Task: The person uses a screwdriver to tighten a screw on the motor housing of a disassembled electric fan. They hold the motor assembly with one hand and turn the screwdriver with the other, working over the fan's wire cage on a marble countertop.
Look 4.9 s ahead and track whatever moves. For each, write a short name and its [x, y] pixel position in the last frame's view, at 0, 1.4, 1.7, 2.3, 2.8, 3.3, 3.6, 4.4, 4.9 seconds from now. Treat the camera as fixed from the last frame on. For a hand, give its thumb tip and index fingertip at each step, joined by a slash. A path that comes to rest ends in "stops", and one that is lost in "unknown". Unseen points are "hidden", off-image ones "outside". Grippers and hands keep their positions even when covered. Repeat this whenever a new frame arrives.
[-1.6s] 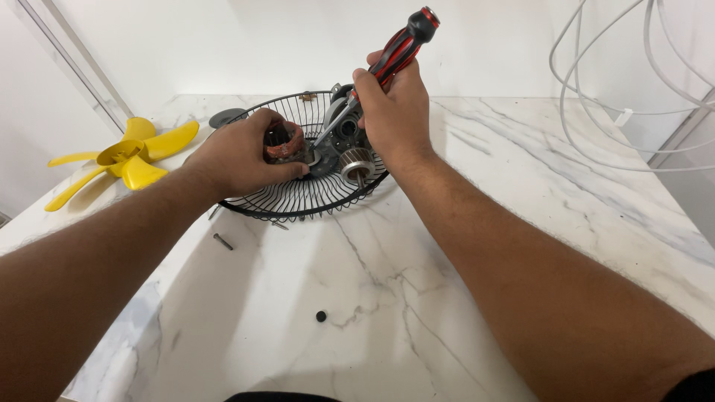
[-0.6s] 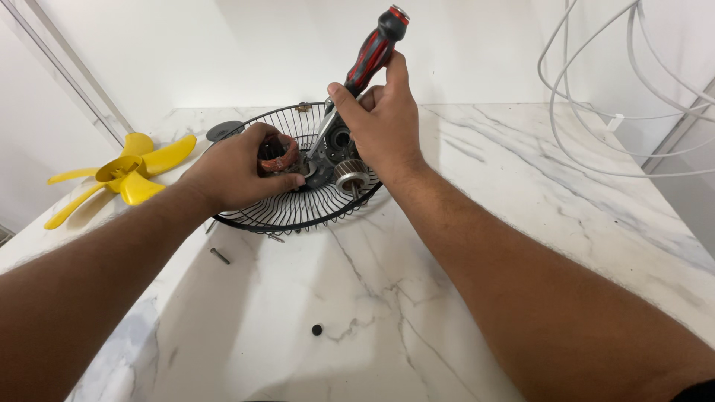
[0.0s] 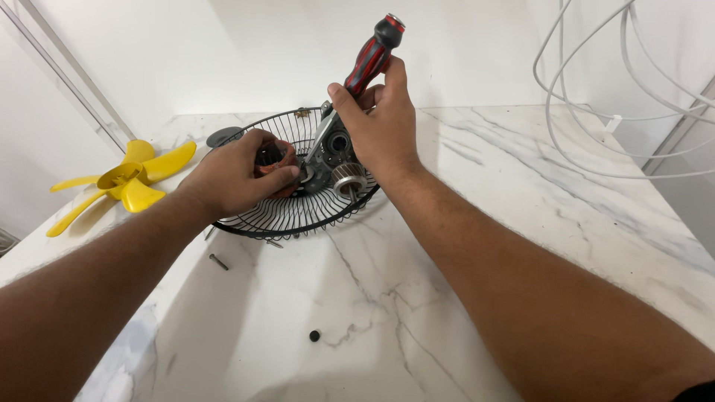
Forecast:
right hand: [334, 89]/[368, 60] [342, 89]/[368, 55] [342, 92]/[365, 59] [343, 93]/[358, 58] [337, 68]/[343, 75] [336, 86]/[349, 65] [325, 87]/[366, 49] [364, 75]/[363, 57] [346, 76]/[368, 71]

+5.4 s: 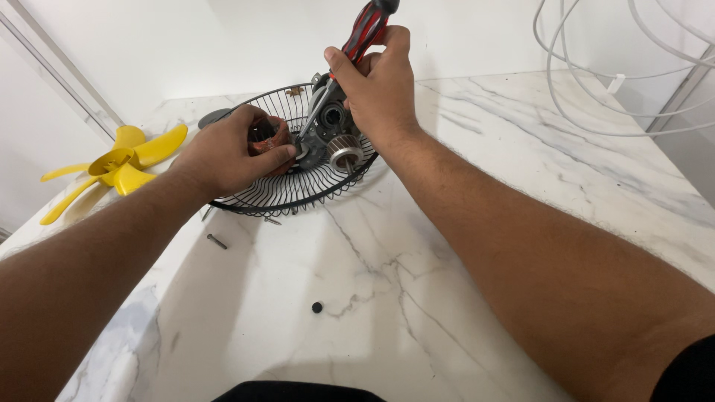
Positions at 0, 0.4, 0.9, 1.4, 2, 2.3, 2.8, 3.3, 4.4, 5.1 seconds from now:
red and black screwdriver: [351, 57] [354, 59] [335, 51] [332, 51] [330, 52] [341, 55] [342, 56] [340, 57] [331, 54] [328, 50]
right hand: [333, 52]/[369, 39] [332, 52]/[367, 31] [316, 51]/[334, 30] [314, 51]/[326, 49] [318, 65]/[329, 37] [319, 59]/[341, 45] [315, 63]/[337, 53] [317, 61]/[341, 40] [332, 54]/[328, 47] [318, 55]/[331, 60]

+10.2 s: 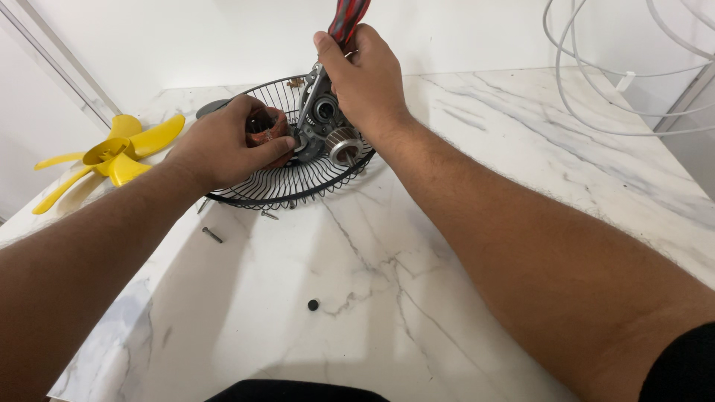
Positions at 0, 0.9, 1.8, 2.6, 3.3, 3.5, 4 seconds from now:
right hand: [322, 40]/[330, 55] [325, 49]/[339, 27] [317, 51]/[338, 37] [333, 40]/[323, 32] [334, 43]/[330, 21] [321, 49]/[337, 38] [337, 47]/[337, 24]

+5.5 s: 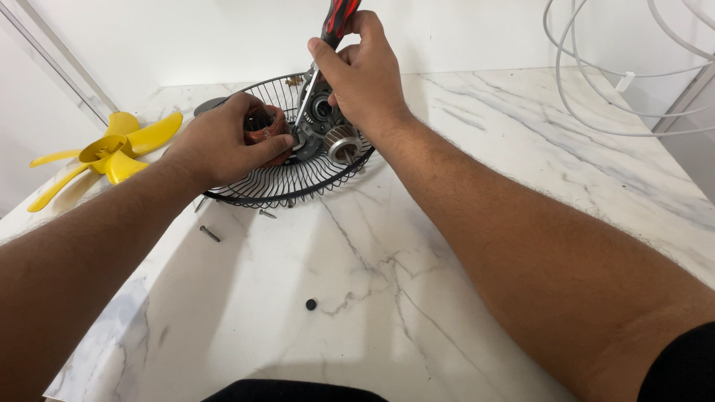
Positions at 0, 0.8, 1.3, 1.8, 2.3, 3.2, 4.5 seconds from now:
right hand: [317, 47]/[339, 29] [315, 43]/[335, 33] [325, 44]/[328, 27] [338, 42]/[331, 32] [322, 44]/[338, 36] [325, 44]/[348, 26] [323, 53]/[352, 26]

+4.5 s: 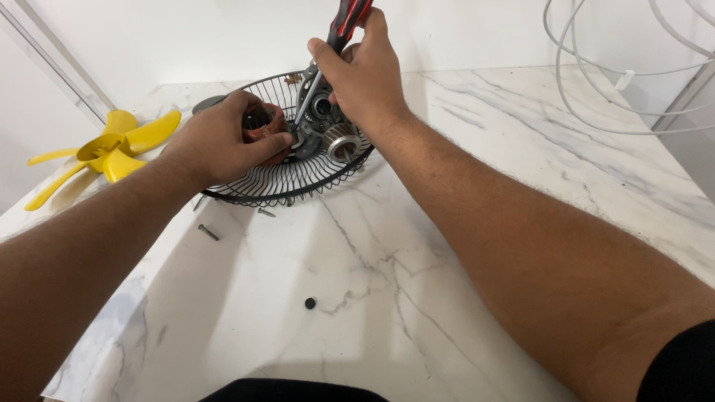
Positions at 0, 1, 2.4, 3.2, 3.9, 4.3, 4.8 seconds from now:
right hand: [322, 51]/[351, 24] [321, 48]/[348, 23] [321, 45]/[340, 32] [319, 48]/[345, 23] [321, 44]/[343, 32] [334, 47]/[349, 17] [353, 38]/[346, 15]

